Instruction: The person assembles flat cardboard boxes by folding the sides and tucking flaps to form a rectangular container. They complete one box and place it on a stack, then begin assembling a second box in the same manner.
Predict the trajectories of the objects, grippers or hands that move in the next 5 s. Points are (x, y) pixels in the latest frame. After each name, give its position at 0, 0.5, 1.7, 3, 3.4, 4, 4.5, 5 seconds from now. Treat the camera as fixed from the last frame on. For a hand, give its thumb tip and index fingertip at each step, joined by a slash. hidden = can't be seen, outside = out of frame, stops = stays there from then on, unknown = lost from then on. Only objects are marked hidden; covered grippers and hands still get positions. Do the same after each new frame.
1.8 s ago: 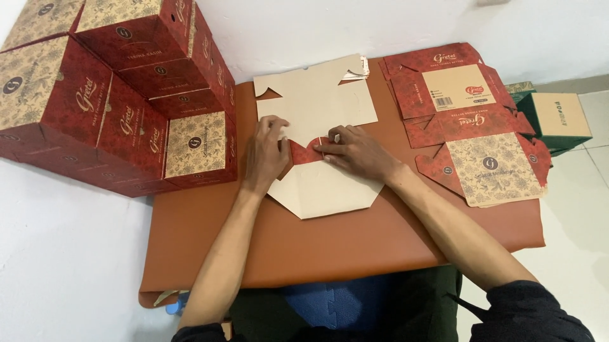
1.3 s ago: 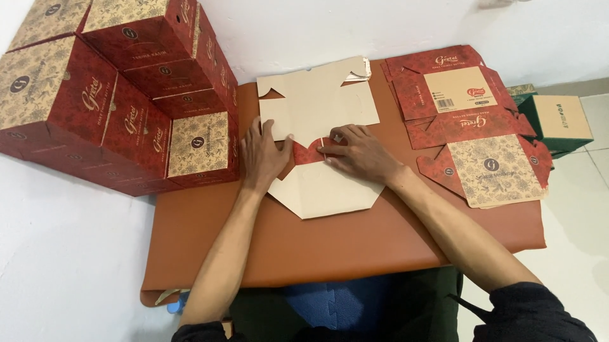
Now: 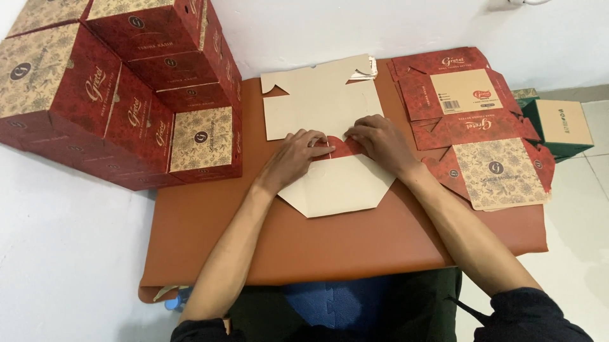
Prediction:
red and tan cardboard box blank: (326, 136) (326, 137) (326, 131) (328, 113) (327, 126) (326, 127) (326, 129) (327, 135)
left hand: (313, 155)/(332, 154) (310, 155)/(324, 116) (336, 211)/(333, 201) (301, 134)/(271, 93) (302, 147)/(289, 123) (327, 150)/(314, 126) (308, 141)/(298, 116) (313, 148)/(284, 101)
right hand: (352, 136)/(349, 133) (347, 158)/(342, 122) (354, 150)/(352, 147) (365, 126)/(373, 115) (362, 132)/(370, 105) (333, 157)/(336, 127) (341, 147)/(334, 126) (346, 150)/(351, 109)

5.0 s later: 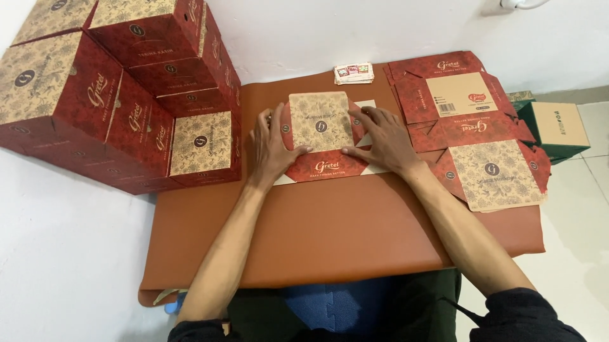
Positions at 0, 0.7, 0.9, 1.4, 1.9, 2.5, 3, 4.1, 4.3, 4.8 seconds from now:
red and tan cardboard box blank: (324, 138) (327, 144) (327, 150) (328, 150) (330, 158) (330, 166) (339, 181) (328, 162) (327, 157) (319, 144)
left hand: (310, 151)/(281, 105) (302, 160)/(298, 159) (307, 172)/(302, 166) (329, 167)/(334, 149) (324, 184)/(333, 168) (319, 173)/(309, 168) (311, 189)/(324, 170) (323, 165)/(324, 148) (326, 177)/(328, 156) (316, 165)/(321, 147)
right hand: (343, 153)/(347, 112) (364, 144)/(358, 157) (348, 151)/(348, 147) (336, 161)/(331, 152) (349, 138)/(345, 127) (350, 144)/(353, 141) (339, 174)/(329, 142) (360, 133)/(355, 118) (361, 133)/(359, 121) (366, 126)/(376, 137)

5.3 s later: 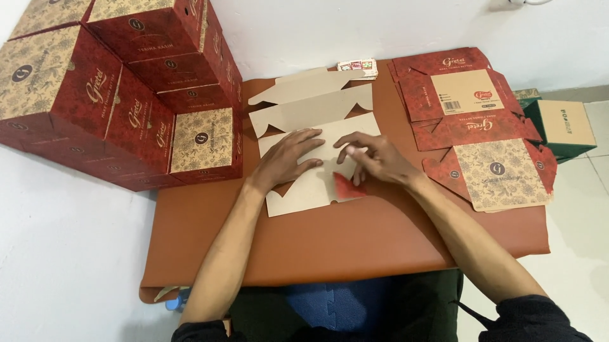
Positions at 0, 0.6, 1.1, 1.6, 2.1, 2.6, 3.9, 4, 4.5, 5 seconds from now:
red and tan cardboard box blank: (319, 141) (320, 138) (318, 136) (318, 135) (317, 135) (319, 137) (319, 124) (319, 124) (318, 123) (323, 133)
left hand: (321, 163)/(324, 144) (329, 181)/(322, 142) (302, 154)/(287, 173) (302, 166)/(299, 166) (297, 209)/(292, 185) (281, 195)/(297, 192) (326, 157)/(326, 127) (326, 157)/(325, 128) (326, 155)/(326, 127) (346, 174)/(325, 179)
right hand: (348, 150)/(333, 145) (335, 190)/(331, 172) (318, 190)/(308, 174) (329, 204)/(315, 180) (321, 201)/(316, 189) (358, 153)/(358, 162) (329, 159)/(325, 133) (330, 159)/(325, 134) (329, 157)/(327, 129) (377, 110)/(381, 133)

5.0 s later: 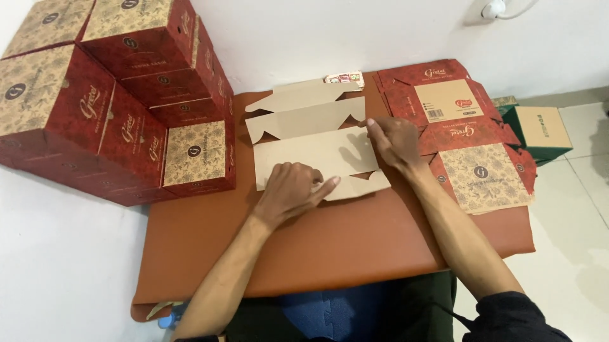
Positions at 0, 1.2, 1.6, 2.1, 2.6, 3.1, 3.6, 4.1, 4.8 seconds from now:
left hand: (338, 181)/(318, 187) (312, 174)/(320, 162) (318, 176)/(318, 161) (276, 154)/(271, 137) (273, 138)/(273, 139) (264, 129)/(270, 122) (284, 145)/(284, 139) (289, 181)/(288, 174) (306, 191)/(304, 148)
right hand: (365, 119)/(370, 141) (337, 150)/(330, 142) (338, 157)/(331, 145) (337, 161)/(327, 150) (331, 160)/(325, 149) (329, 161)/(323, 147) (331, 162)/(314, 153) (327, 161)/(321, 151) (355, 117)/(365, 91)

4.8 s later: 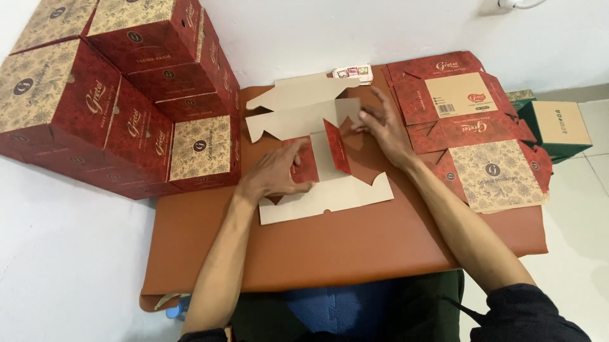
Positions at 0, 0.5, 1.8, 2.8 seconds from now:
red and tan cardboard box blank: (317, 148) (317, 163) (355, 145) (352, 136)
left hand: (311, 187)/(310, 144) (323, 199)/(325, 163) (322, 167)/(320, 156) (298, 141)/(295, 116)
right hand: (362, 113)/(373, 86) (353, 128)/(358, 91) (431, 107)/(423, 106) (343, 162)/(342, 157)

